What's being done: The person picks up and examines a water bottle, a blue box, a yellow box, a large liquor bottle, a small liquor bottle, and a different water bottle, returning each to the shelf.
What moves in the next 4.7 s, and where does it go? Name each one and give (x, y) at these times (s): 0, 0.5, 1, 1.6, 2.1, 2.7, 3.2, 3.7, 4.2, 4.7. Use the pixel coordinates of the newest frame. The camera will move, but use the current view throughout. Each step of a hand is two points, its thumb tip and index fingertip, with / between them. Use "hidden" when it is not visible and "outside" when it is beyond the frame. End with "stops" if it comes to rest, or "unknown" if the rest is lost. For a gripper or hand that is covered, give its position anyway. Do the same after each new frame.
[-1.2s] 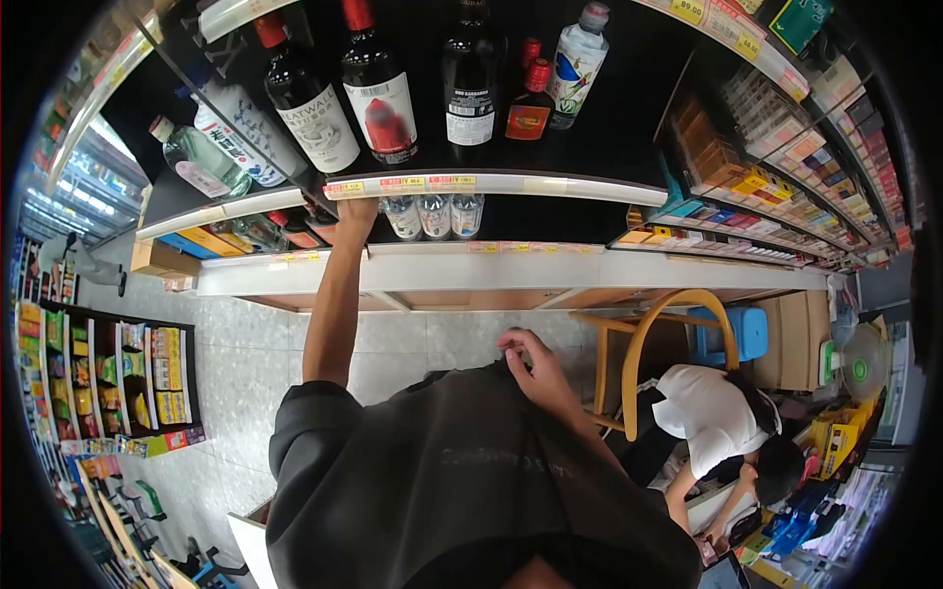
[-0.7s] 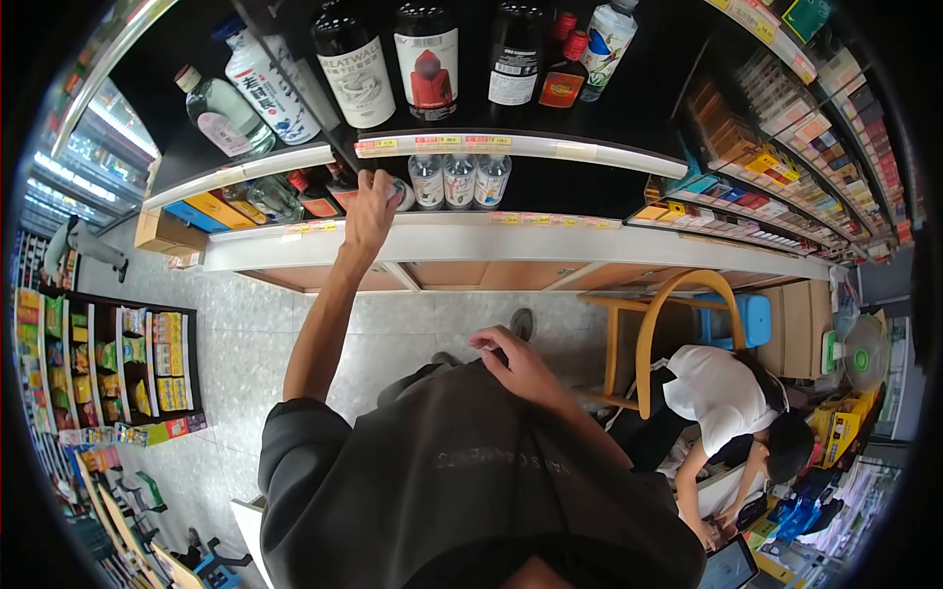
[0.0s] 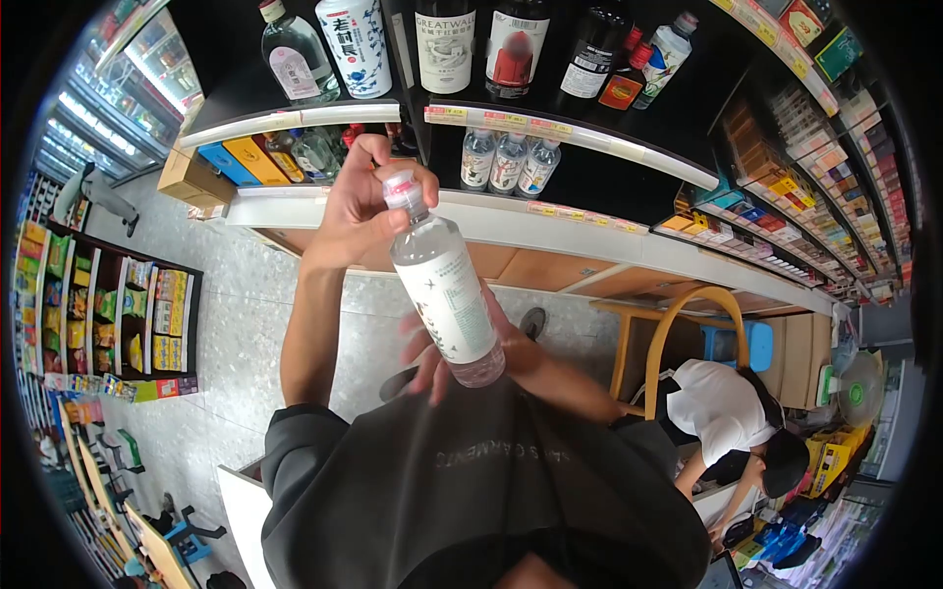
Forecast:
clear water bottle with floral bird label: (445, 287) (506, 252) (593, 218) (707, 110) (675, 89) (669, 82) stops
clear water bottle with orange illustrated label: (476, 159) (476, 159) (476, 159) (476, 159) (476, 159) (476, 159) (484, 161) (469, 179) (469, 265) (560, 257)
left hand: (408, 217)/(388, 161) (491, 212)/(481, 167) (573, 181)/(589, 169) (631, 196)/(631, 167) (520, 248)/(514, 239) (470, 200)/(460, 183) (494, 147)/(487, 131) (454, 174)/(441, 147) (428, 198)/(462, 151) (558, 208)/(550, 190)
right hand: (467, 273)/(401, 311) (523, 296)/(508, 253) (599, 274)/(580, 237) (678, 152)/(702, 122) (649, 117)/(670, 97) (651, 118)/(679, 98) (594, 273)/(594, 254) (579, 263)/(565, 255) (505, 278)/(436, 296) (572, 279)/(572, 263)

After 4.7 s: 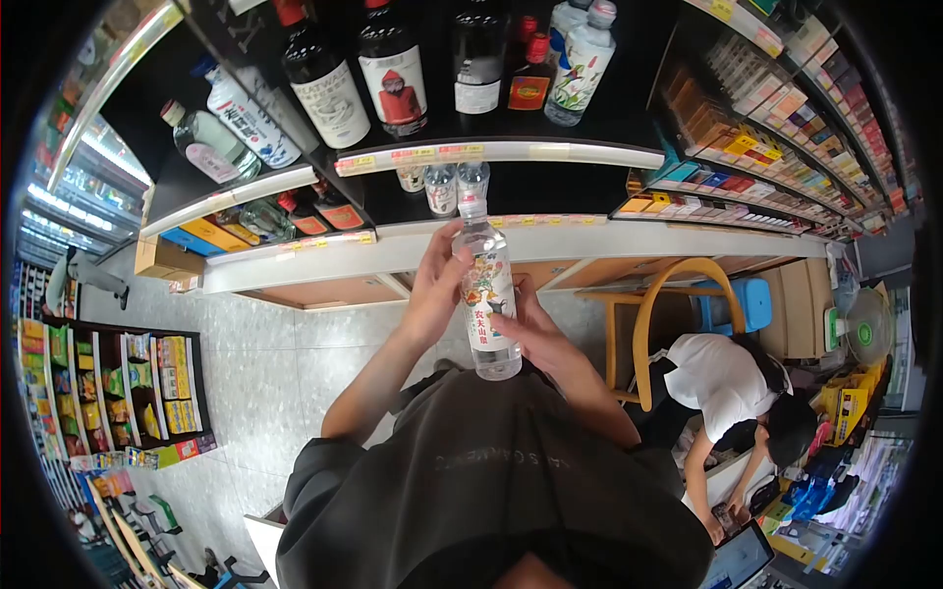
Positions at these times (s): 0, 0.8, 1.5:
clear water bottle with orange illustrated label: (486, 287) (678, 193) (618, 42)
left hand: (463, 246)/(463, 222) (700, 224)/(690, 143) (539, 277)/(537, 262)
right hand: (495, 312)/(500, 291) (650, 204)/(670, 152) (598, 62)/(618, 39)

